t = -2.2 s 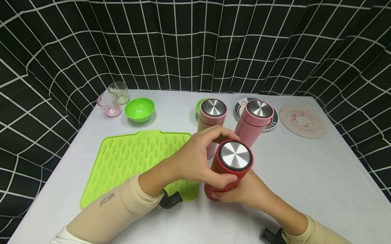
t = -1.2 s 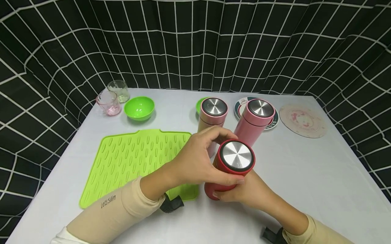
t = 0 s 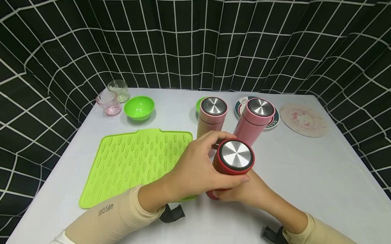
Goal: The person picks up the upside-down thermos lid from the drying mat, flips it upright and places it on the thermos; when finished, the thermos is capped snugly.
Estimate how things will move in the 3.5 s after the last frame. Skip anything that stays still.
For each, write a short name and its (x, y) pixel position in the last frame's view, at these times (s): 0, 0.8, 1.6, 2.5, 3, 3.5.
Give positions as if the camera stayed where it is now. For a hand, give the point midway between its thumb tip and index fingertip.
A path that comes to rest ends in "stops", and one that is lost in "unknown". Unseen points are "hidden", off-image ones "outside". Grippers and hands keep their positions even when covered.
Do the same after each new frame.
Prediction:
red thermos lid with steel top: (235, 158) (235, 157) (235, 159) (236, 160) (268, 162) hidden
red thermos body: (222, 181) (222, 180) (223, 181) (223, 182) (248, 179) hidden
left hand: (245, 159) (245, 159) (246, 161) (243, 162) (229, 169) unknown
right hand: (218, 184) (218, 184) (219, 184) (220, 183) (243, 182) unknown

